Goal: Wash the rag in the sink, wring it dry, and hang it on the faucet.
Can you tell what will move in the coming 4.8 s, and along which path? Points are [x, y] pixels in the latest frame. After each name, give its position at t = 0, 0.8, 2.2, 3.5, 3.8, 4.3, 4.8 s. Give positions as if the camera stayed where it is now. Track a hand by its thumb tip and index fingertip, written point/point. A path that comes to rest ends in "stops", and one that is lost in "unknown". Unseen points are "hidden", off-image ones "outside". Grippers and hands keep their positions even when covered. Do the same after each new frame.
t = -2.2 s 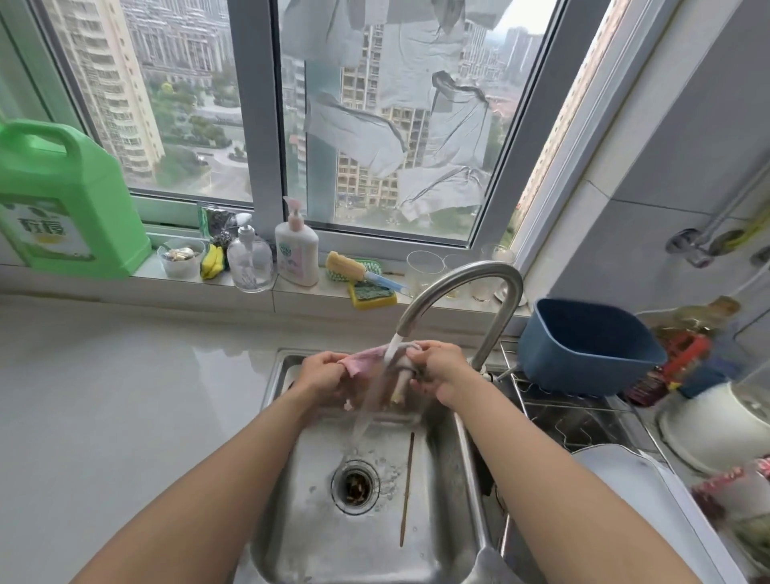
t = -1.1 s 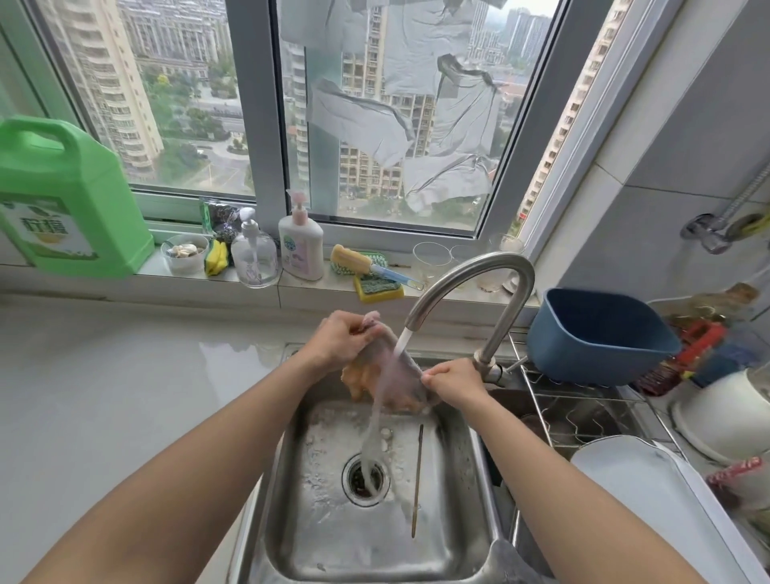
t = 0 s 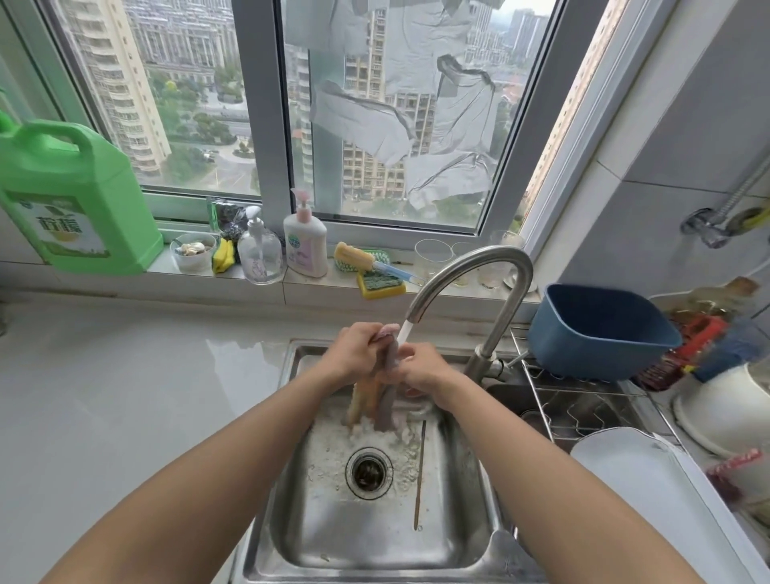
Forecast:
pink and grey rag: [378, 383] [394, 356] [414, 358] [386, 371] [385, 368] [397, 383] [390, 373]
left hand: [387, 335]/[392, 354] [398, 381]/[390, 357] [401, 391]/[395, 360] [354, 351]/[353, 357] [385, 386]/[372, 371] [381, 386]/[386, 372] [385, 365]/[389, 344]
right hand: [377, 378]/[384, 368] [412, 355]/[406, 342] [430, 339]/[424, 333] [418, 353]/[414, 347] [391, 359]/[390, 347] [430, 377]/[427, 368] [407, 351]/[378, 365]

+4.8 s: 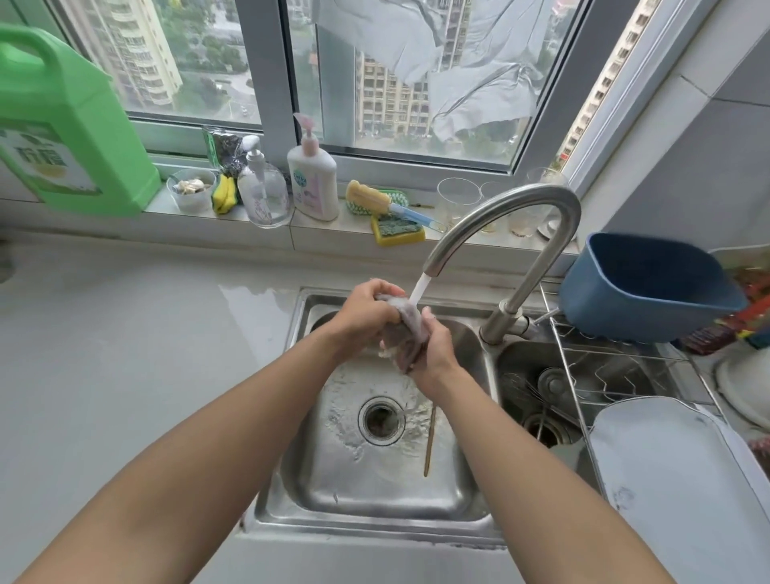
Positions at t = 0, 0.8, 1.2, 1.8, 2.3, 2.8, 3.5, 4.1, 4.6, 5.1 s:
pink and grey rag: [403, 330] [401, 330] [399, 354] [391, 342] [394, 319] [385, 329] [408, 324] [389, 337] [400, 345] [405, 322]
left hand: [397, 322]/[403, 299] [372, 368]/[414, 304] [394, 350]/[399, 328] [386, 353]/[391, 351] [392, 304]/[385, 323] [408, 294]/[405, 305] [401, 298]/[396, 274] [408, 274]/[403, 273] [423, 290]/[412, 287] [413, 339]/[414, 317]
right hand: [423, 307]/[391, 321] [392, 351]/[390, 337] [391, 376]/[397, 358] [404, 337]/[401, 292] [411, 319]/[400, 336] [392, 329]/[406, 322] [454, 305]/[443, 303] [401, 332]/[414, 313] [406, 302]/[404, 307] [428, 309]/[425, 299]

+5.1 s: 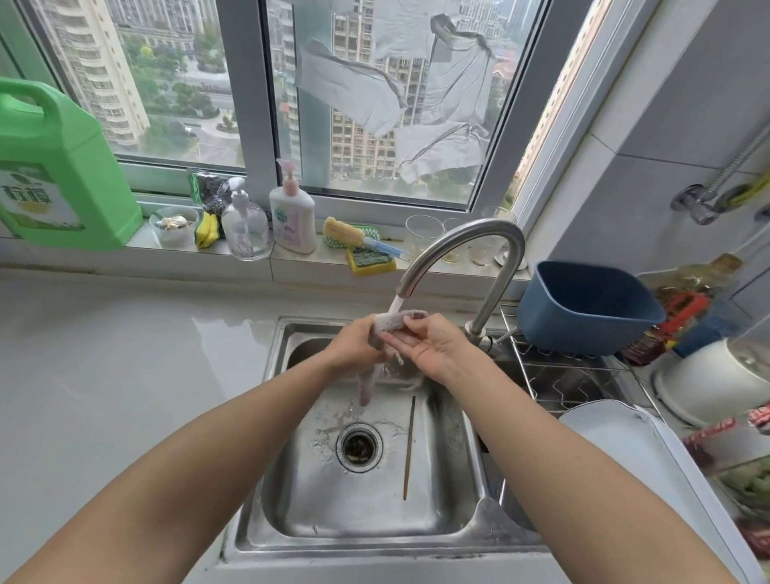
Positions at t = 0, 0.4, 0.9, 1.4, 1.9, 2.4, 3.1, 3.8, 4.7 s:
pink and grey rag: [381, 341] [389, 338] [387, 344] [383, 348] [384, 339] [372, 374] [386, 356] hidden [441, 379]
left hand: [389, 357]/[390, 337] [380, 368]/[381, 358] [381, 337]/[396, 318] [382, 343]/[383, 323] [363, 372]/[384, 309] [375, 359]/[369, 344] [387, 388]/[382, 336] [405, 385]/[406, 377] [430, 390]/[424, 375]
right hand: [402, 328]/[399, 319] [439, 324]/[441, 313] [383, 372]/[377, 346] [380, 364]/[372, 351] [377, 355]/[370, 333] [362, 397]/[365, 381] [388, 375]/[391, 351] [415, 396]/[413, 383] [485, 377]/[475, 361]

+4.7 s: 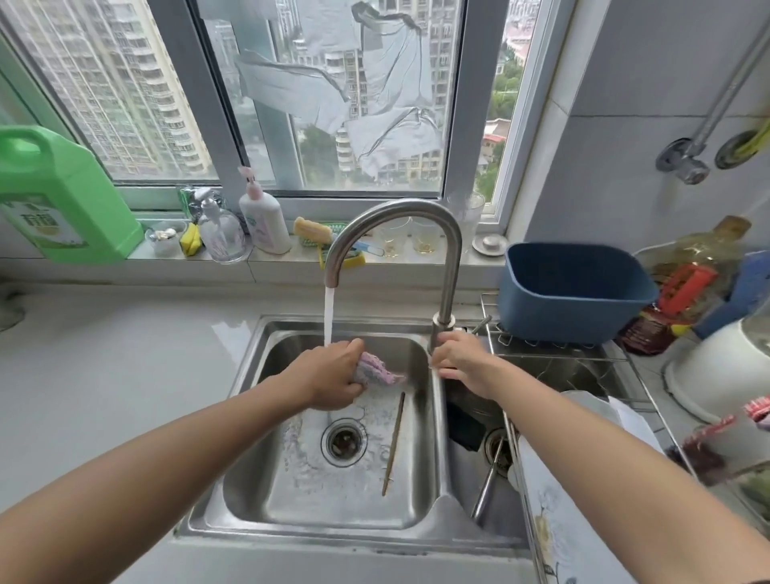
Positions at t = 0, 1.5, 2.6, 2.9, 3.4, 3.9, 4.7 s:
pink and grey rag: [374, 368] [367, 358] [309, 329] [292, 321] [301, 287] [321, 278] [327, 251]
left hand: [362, 380]/[356, 365] [355, 370]/[358, 326] [295, 372]/[274, 347] [290, 345]/[295, 341] [287, 271]/[293, 272] [301, 261]/[318, 259] [324, 279]/[331, 266]
right hand: [429, 367]/[426, 351] [352, 392]/[358, 368] [290, 325]/[288, 315] [323, 319]/[308, 300] [298, 289]/[310, 297] [356, 226]/[350, 270] [424, 200]/[403, 205]

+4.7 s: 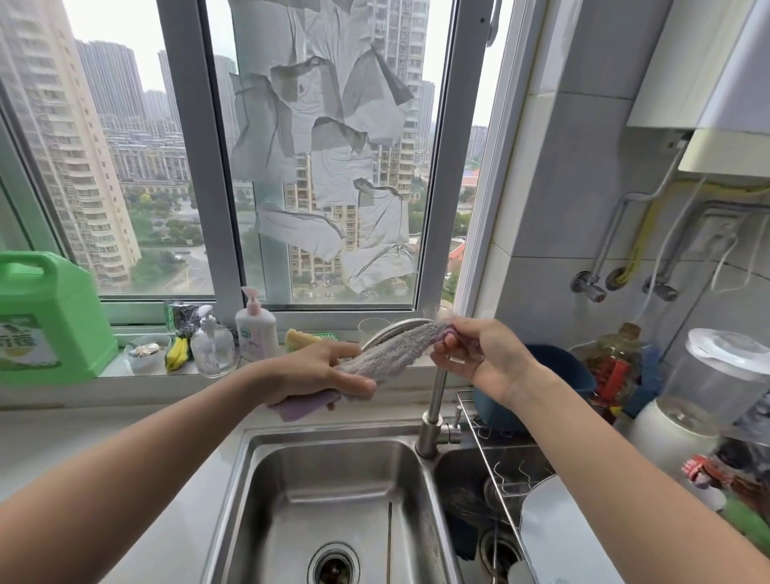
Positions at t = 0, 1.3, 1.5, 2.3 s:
pink and grey rag: [373, 365] [418, 349] [413, 341] [412, 351]
left hand: [376, 389]/[376, 377] [394, 298]/[410, 294] [384, 296]/[401, 300] [403, 329]/[390, 330]
right hand: [446, 324]/[432, 327] [453, 346]/[451, 339] [444, 344]/[445, 338] [427, 323]/[416, 314]

